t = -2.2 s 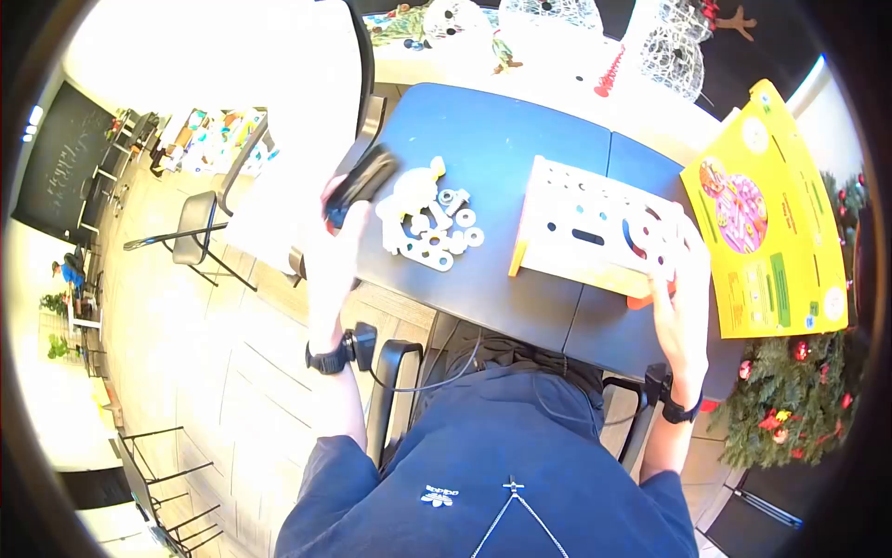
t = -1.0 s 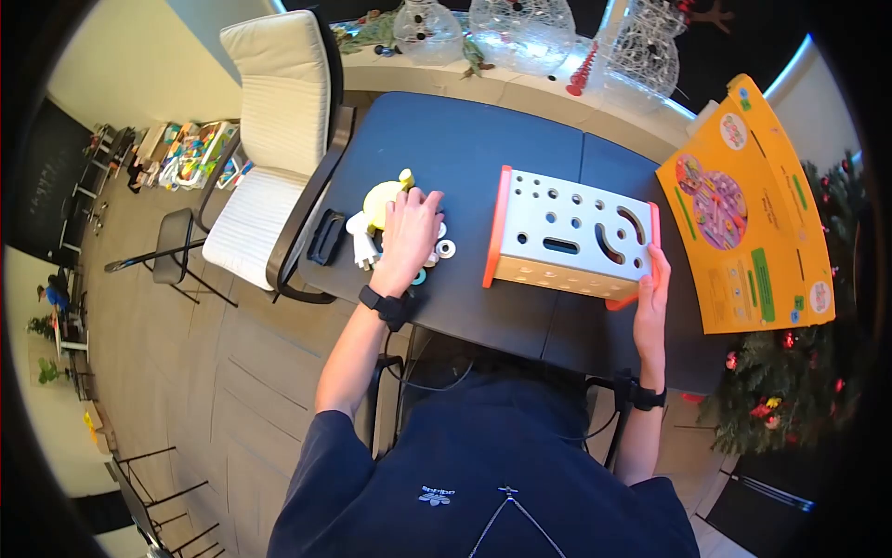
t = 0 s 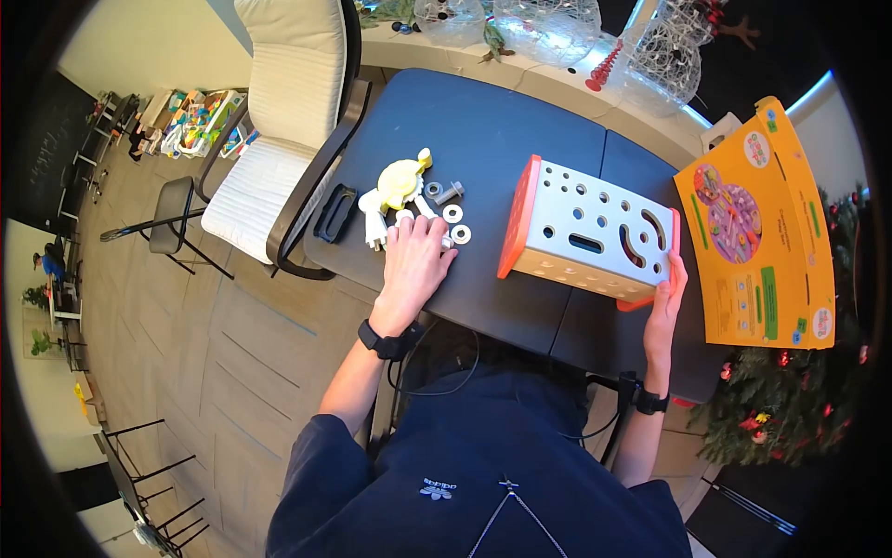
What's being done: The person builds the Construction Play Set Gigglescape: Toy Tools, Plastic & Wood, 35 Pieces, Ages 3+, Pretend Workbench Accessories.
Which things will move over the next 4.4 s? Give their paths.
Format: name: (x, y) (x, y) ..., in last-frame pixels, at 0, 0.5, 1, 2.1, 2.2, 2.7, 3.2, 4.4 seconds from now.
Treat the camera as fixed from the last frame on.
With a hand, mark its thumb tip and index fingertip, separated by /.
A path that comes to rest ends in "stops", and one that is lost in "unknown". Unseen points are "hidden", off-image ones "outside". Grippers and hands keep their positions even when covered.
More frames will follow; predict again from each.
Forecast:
wooden toy toolbox with red ends: (591, 232) (590, 230) (590, 228) (601, 241) (601, 250) (593, 250) (589, 255) (577, 246)
white toy bolt: (424, 208) (473, 195) (516, 184) (509, 187) hidden hidden hidden hidden
left hand: (450, 250)/(443, 231) (470, 198)/(457, 196) (502, 176)/(501, 172) (528, 197)/(507, 153) (511, 198)/(498, 163) (504, 231)/(485, 214) (496, 241)/(491, 216) (473, 243)/(464, 231)
right hand: (666, 279)/(669, 253) (667, 279)/(671, 253) (667, 279)/(672, 252) (654, 298)/(656, 286) (666, 305)/(670, 286) (659, 299)/(673, 274) (650, 307)/(661, 291) (656, 323)/(663, 319)

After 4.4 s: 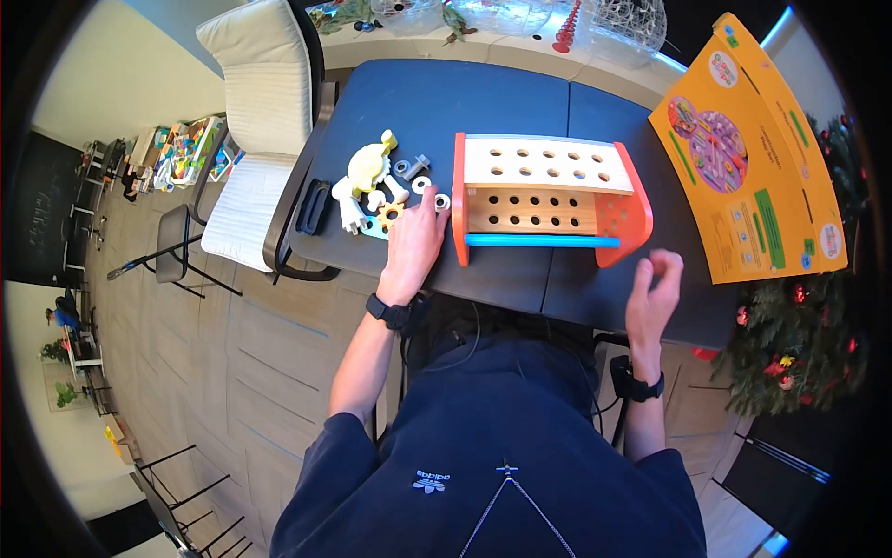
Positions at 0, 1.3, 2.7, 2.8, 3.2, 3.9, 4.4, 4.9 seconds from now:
wooden toy toolbox with red ends: (546, 195) (546, 195) (562, 179) stops
white toy nut: (442, 202) (494, 263) (486, 177) (487, 176) hidden hidden hidden hidden
left hand: (443, 211)/(432, 200) (440, 264)/(443, 247) (480, 131)/(481, 116) (479, 131)/(481, 116) (481, 136)/(483, 121) stops
right hand: (646, 262)/(652, 257) (503, 272)/(504, 254) (490, 181)/(493, 174) (488, 180)/(490, 173) (489, 172)/(494, 171) (494, 186)/(496, 186) (493, 183)/(495, 178) (492, 182)/(495, 178)

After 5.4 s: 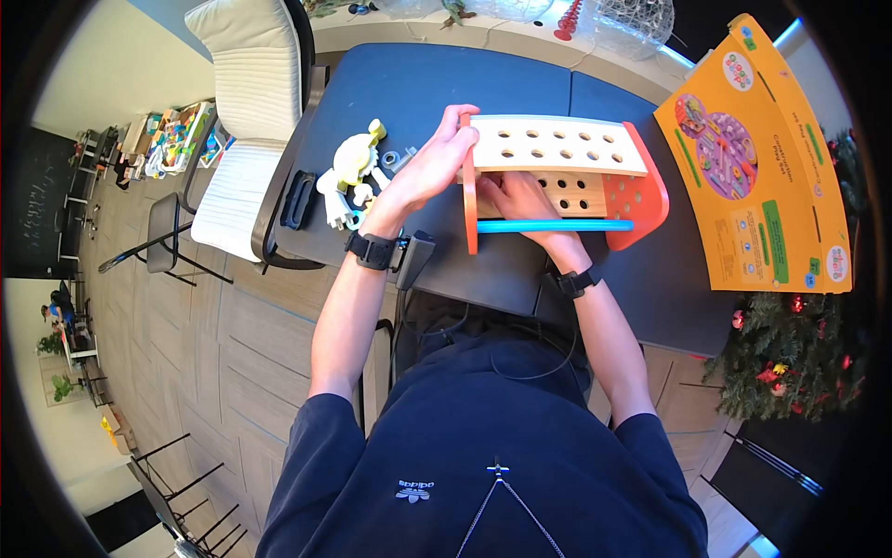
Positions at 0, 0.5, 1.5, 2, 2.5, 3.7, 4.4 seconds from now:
wooden toy toolbox with red ends: (562, 177) (562, 177) (555, 173) (545, 159) stops
white toy bolt: (362, 193) (362, 193) (362, 193) (362, 193) hidden (430, 226) (441, 225)
left hand: (474, 130)/(479, 116) (474, 130)/(479, 115) (475, 159)/(456, 128) (438, 225)/(440, 173) (390, 193)/(377, 190) (418, 227)/(416, 219) (394, 214)/(366, 203)
right hand: (486, 180)/(485, 170) (483, 177)/(483, 174) (655, 191)/(651, 171) (600, 231)/(607, 212) (590, 294)/(600, 267) (424, 238)/(418, 214) (439, 234)/(433, 226)

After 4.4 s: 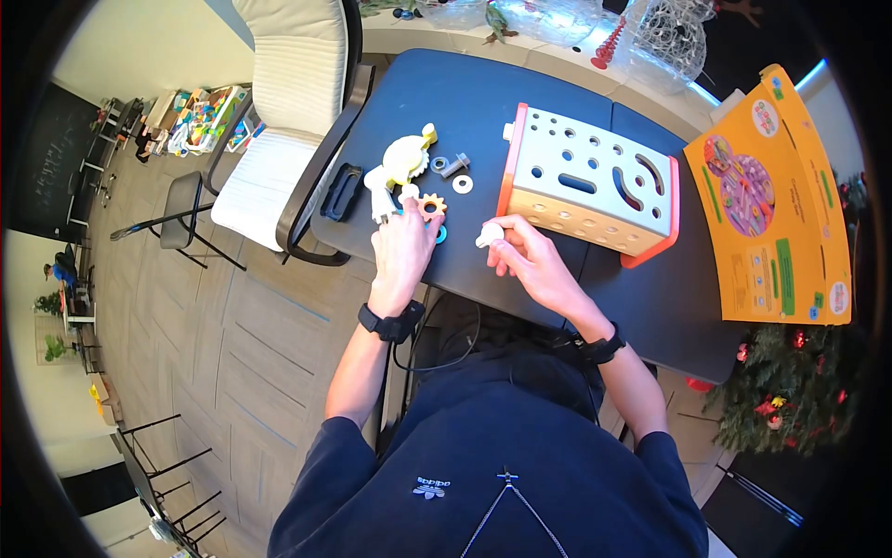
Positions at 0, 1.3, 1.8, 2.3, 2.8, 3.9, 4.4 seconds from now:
white toy bolt: (489, 234) (562, 236) (563, 227) stops
orange toy gear: (431, 208) (564, 247) (566, 232) (566, 223) (568, 225) (568, 219) (570, 218)
left hand: (441, 219)/(413, 204) (554, 256)/(564, 190) (557, 243)/(568, 176) (558, 233)/(564, 177) (565, 239)/(558, 189) (570, 233)/(561, 185) (570, 222)/(578, 182)
right hand: (492, 243)/(486, 234) (566, 259)/(570, 239) (567, 248)/(571, 222) (569, 240)/(573, 215) (569, 244)/(571, 216) (572, 236)/(574, 212) (605, 241)/(609, 199)

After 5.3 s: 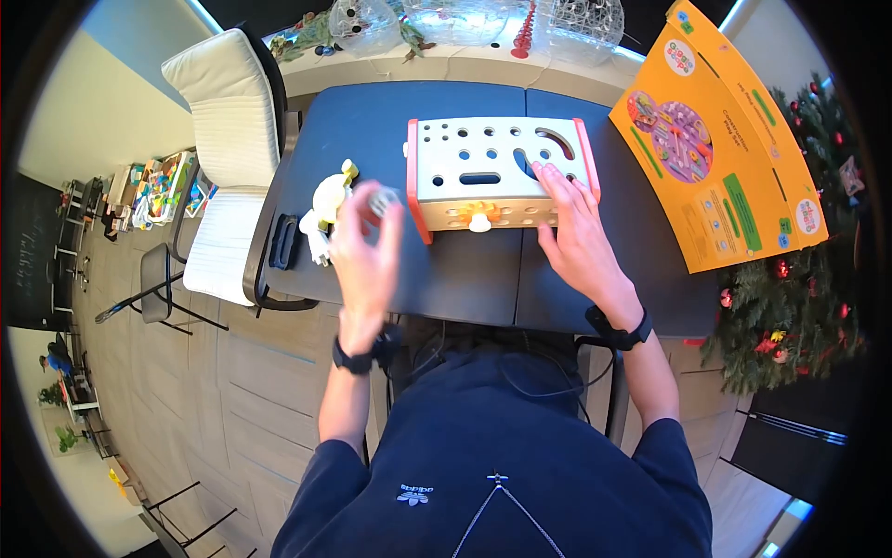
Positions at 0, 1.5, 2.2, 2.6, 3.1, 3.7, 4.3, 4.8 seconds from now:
wooden toy toolbox with red ends: (499, 174) (491, 169) (489, 258) (494, 264) (493, 264) stops
white toy bolt: (407, 149) (429, 90) hidden hidden hidden hidden hidden hidden
white toy nut: hidden hidden (455, 188) (467, 199) stops
white toy bolt: (479, 222) (488, 175) (537, 223) (533, 243) stops
orange toy gear: (479, 215) (488, 171) (547, 222) hidden hidden hidden hidden hidden
gray toy bolt: (382, 201) (541, 201) (529, 276) (522, 289) stops
gray toy nut: (363, 194) (363, 194) (363, 194) (363, 194) (363, 194) (409, 204) (512, 290) (513, 290)
left hand: (398, 206)/(378, 191) (478, 276)/(479, 256) (453, 289)/(447, 256) (454, 291)/(443, 253) (367, 207)/(360, 204) (408, 213)/(394, 205) (504, 303)/(498, 288) (508, 303)/(495, 291)
right hand: (544, 225)/(543, 170) (537, 216)/(565, 186) (557, 272)/(546, 263) (530, 306)/(534, 283) (537, 303)/(533, 284) stops

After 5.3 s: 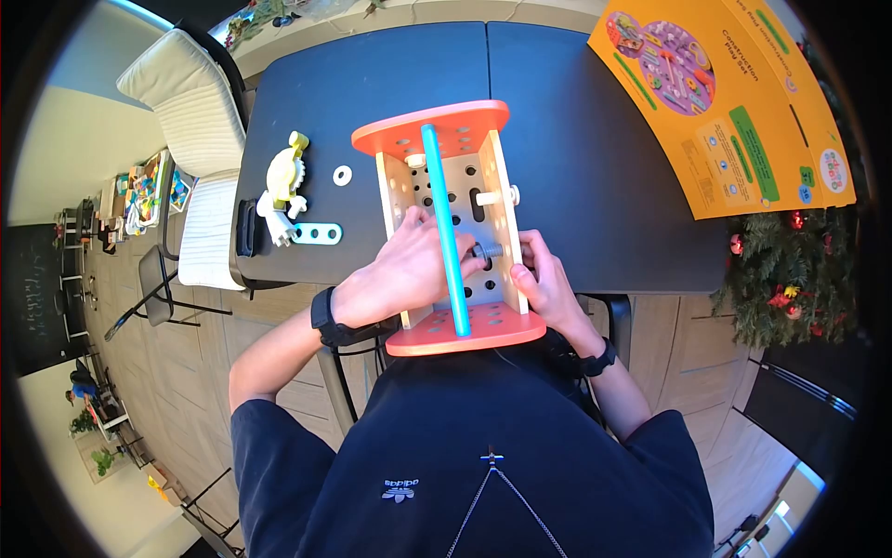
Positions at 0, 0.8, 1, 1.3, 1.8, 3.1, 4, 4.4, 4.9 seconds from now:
gray toy nut: (478, 251) (481, 251) (483, 251) (484, 251) (487, 250) (491, 244) (497, 247) stops
left hand: (472, 269)/(457, 258) (478, 263)/(465, 250) (470, 267)/(464, 248) (472, 262)/(465, 248) (479, 259)/(468, 246) (488, 256)/(476, 243) (497, 258)/(484, 248) (498, 258)/(483, 248) (441, 245)/(441, 225)

